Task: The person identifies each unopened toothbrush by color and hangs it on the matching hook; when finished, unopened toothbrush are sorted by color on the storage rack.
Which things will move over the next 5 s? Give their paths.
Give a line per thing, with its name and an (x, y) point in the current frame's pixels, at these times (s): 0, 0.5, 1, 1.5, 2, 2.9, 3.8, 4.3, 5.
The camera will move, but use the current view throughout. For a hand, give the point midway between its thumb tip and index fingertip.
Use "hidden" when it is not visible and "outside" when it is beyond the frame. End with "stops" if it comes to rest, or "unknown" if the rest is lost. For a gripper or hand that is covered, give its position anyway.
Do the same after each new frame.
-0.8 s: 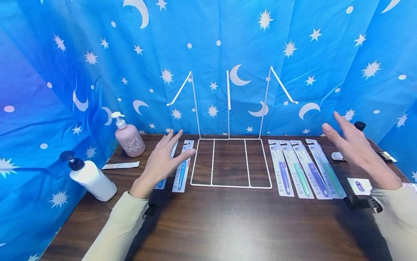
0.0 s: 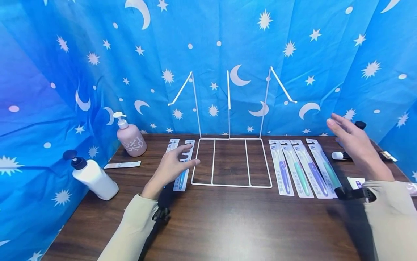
packaged green toothbrush: (325, 170) (325, 170) (325, 170) (325, 170) (324, 168) (325, 168) (329, 147) (325, 134) (311, 133)
left hand: (198, 153) (199, 164) (200, 169) (199, 172) stops
right hand: (333, 119) (325, 130) (321, 137) (321, 140) (317, 143) (319, 146) (331, 127) (336, 118) (326, 113)

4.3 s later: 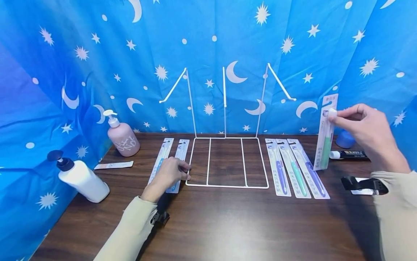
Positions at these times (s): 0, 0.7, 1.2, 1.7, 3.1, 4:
packaged green toothbrush: (325, 133) (313, 131) (300, 138) (289, 139) (270, 110) (269, 106)
right hand: (335, 117) (326, 111) (312, 115) (298, 116) (280, 93) (289, 105)

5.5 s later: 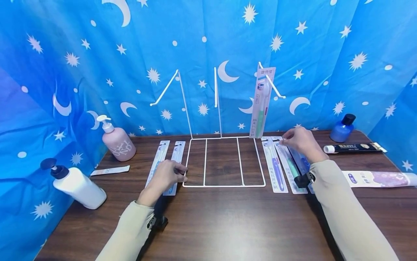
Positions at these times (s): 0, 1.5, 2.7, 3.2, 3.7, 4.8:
packaged green toothbrush: (290, 165) (293, 147) (297, 115) (297, 116) (291, 134) (267, 115)
right hand: (284, 140) (294, 125) (310, 99) (315, 94) (307, 107) (278, 96)

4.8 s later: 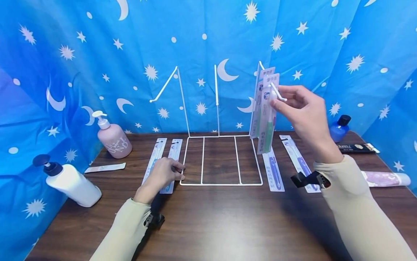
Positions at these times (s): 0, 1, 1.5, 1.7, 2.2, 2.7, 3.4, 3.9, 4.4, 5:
packaged green toothbrush: (268, 115) (267, 108) stops
packaged purple toothbrush: (272, 165) (272, 165) (272, 165) (272, 165) (272, 165) (272, 165) (273, 166) (273, 164) (288, 148) (293, 126)
right hand: (278, 96) (275, 89) (293, 93) (295, 100) (296, 108) (279, 120) (270, 142) (274, 142) (289, 122) (302, 105)

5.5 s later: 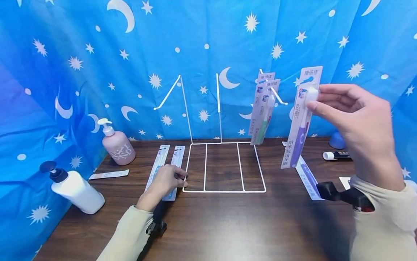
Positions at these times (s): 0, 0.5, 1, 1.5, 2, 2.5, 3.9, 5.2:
packaged purple toothbrush: (301, 119) (266, 139) (227, 147) (224, 140) (221, 129) (217, 121) (219, 113) (219, 113)
right hand: (318, 99) (279, 118) (236, 125) (228, 123) (226, 114) (223, 106) (239, 125) (299, 139)

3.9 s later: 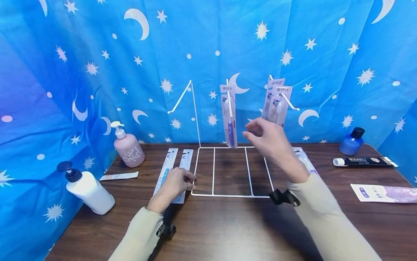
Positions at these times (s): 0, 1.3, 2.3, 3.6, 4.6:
packaged purple toothbrush: (309, 167) (309, 167) (319, 173) (323, 147) hidden
right hand: (249, 129) (308, 145) (308, 156) (311, 125) (324, 112)

